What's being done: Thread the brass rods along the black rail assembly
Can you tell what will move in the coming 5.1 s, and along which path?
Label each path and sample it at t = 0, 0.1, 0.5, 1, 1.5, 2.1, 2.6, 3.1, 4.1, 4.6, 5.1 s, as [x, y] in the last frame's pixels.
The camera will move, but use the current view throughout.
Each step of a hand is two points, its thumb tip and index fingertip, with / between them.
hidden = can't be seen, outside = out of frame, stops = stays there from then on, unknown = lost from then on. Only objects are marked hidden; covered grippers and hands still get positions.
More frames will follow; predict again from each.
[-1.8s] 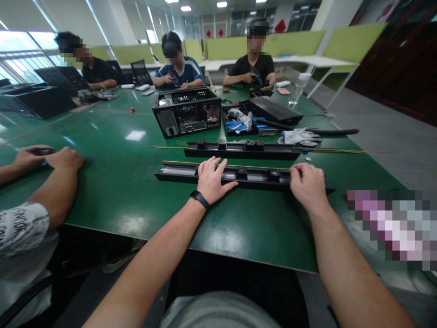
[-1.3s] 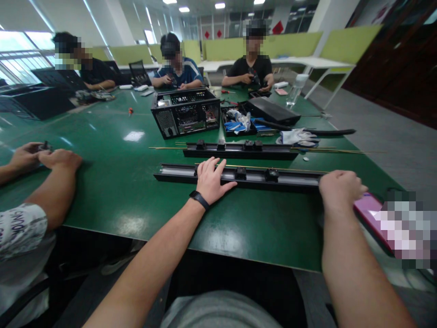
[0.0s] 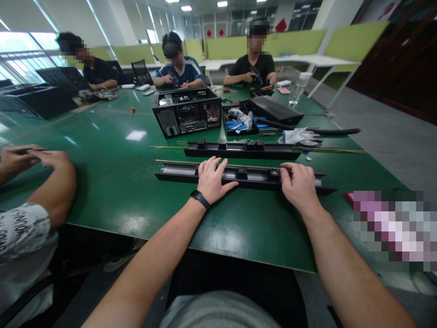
thin brass rod: [229, 166] [229, 166] [256, 167] [269, 168] [268, 168] [247, 166] [234, 166] [231, 166] [228, 166] [230, 166] [233, 166]
left hand: [235, 182]/[227, 161] [235, 182]/[228, 161] [235, 182]/[226, 161] [235, 182]/[227, 161] [234, 182]/[226, 161] [235, 182]/[227, 161] [236, 182]/[227, 161] [235, 182]/[227, 160] [234, 181]/[226, 161] [228, 171]/[218, 155] [184, 162]/[189, 154]
right hand: [282, 170]/[279, 169] [281, 170]/[279, 170] [318, 169]/[315, 172] [342, 174]/[340, 176] [339, 174]/[335, 175] [303, 168]/[298, 170] [293, 168]/[290, 163] [286, 171]/[280, 166] [279, 170]/[274, 168] [280, 170]/[275, 169] [285, 168]/[280, 169]

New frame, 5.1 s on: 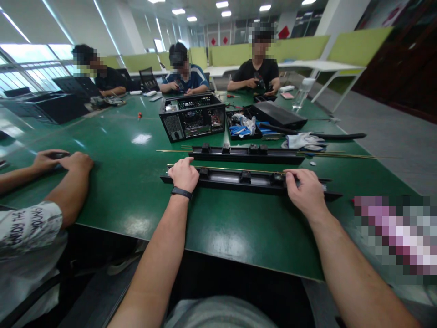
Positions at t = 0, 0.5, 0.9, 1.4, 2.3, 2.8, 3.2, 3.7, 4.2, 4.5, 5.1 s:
thin brass rod: [237, 170] [237, 170] [236, 170] [236, 170] [236, 170] [248, 171] [235, 170] [231, 170] [242, 171] [265, 172] [276, 173]
left hand: [190, 166]/[194, 159] [196, 166]/[203, 161] [201, 167]/[210, 160] [208, 163]/[210, 157] [224, 172]/[216, 163] [234, 182]/[230, 167] stops
right hand: [287, 174]/[283, 174] [283, 175]/[282, 172] [274, 179]/[274, 171] [275, 177]/[276, 172] [288, 173]/[287, 172] [302, 172]/[303, 166] [293, 179]/[291, 168] [286, 176]/[281, 175] [300, 174]/[298, 177] [329, 177]/[327, 179] [346, 181]/[346, 180]

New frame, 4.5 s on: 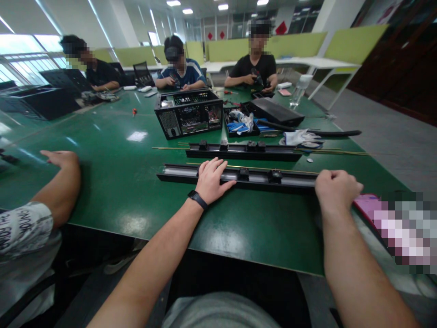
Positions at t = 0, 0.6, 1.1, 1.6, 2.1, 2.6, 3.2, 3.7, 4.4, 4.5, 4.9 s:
thin brass rod: [264, 169] [274, 170] [236, 167] [235, 167] [235, 167] [249, 168] [267, 170] [270, 169] [271, 169] [271, 169] [254, 168]
right hand: [327, 173]/[325, 175] [344, 177]/[344, 176] [293, 172]/[291, 174] [291, 171]/[289, 174] [291, 170]/[289, 173] [311, 171]/[306, 173] [338, 174]/[337, 176] [342, 175]/[342, 178] [342, 178]/[344, 178] [342, 178]/[343, 177] [320, 171]/[314, 174]

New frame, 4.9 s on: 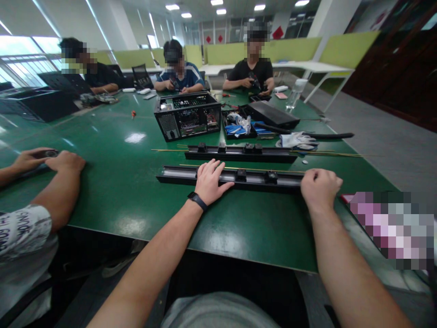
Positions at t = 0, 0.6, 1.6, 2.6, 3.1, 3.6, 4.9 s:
thin brass rod: [251, 169] [235, 167] [229, 170] [263, 171] [267, 171] [267, 171] [228, 169]
right hand: [312, 172]/[307, 175] [293, 169]/[289, 173] [280, 173]/[278, 175] [333, 177]/[328, 176] [338, 179]/[336, 178] [340, 180]/[336, 178] [280, 173]/[275, 174]

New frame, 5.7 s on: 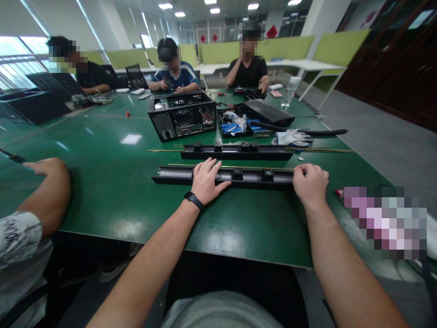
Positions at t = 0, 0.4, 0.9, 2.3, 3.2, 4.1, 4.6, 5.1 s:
thin brass rod: [240, 168] [258, 168] [262, 169] [223, 168] [230, 168] [259, 169] [263, 169] [263, 169]
right hand: [299, 169]/[295, 172] [324, 172]/[322, 172] [330, 173]/[329, 173] [275, 169]/[271, 170] [284, 169]/[283, 172] [327, 172]/[321, 171] [333, 175]/[328, 173] [334, 175]/[331, 173]

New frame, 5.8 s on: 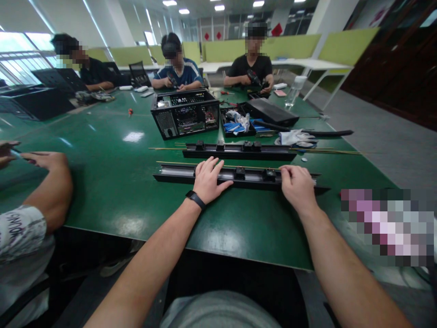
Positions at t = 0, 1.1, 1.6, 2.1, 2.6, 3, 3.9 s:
thin brass rod: [228, 166] [248, 167] [265, 169] [267, 169] [268, 169] [248, 167] [224, 166]
right hand: [283, 171]/[279, 172] [312, 170]/[307, 172] [337, 175]/[332, 174] [339, 177]/[335, 175] [343, 178]/[339, 175] [311, 170]/[306, 171] [265, 175]/[269, 169]

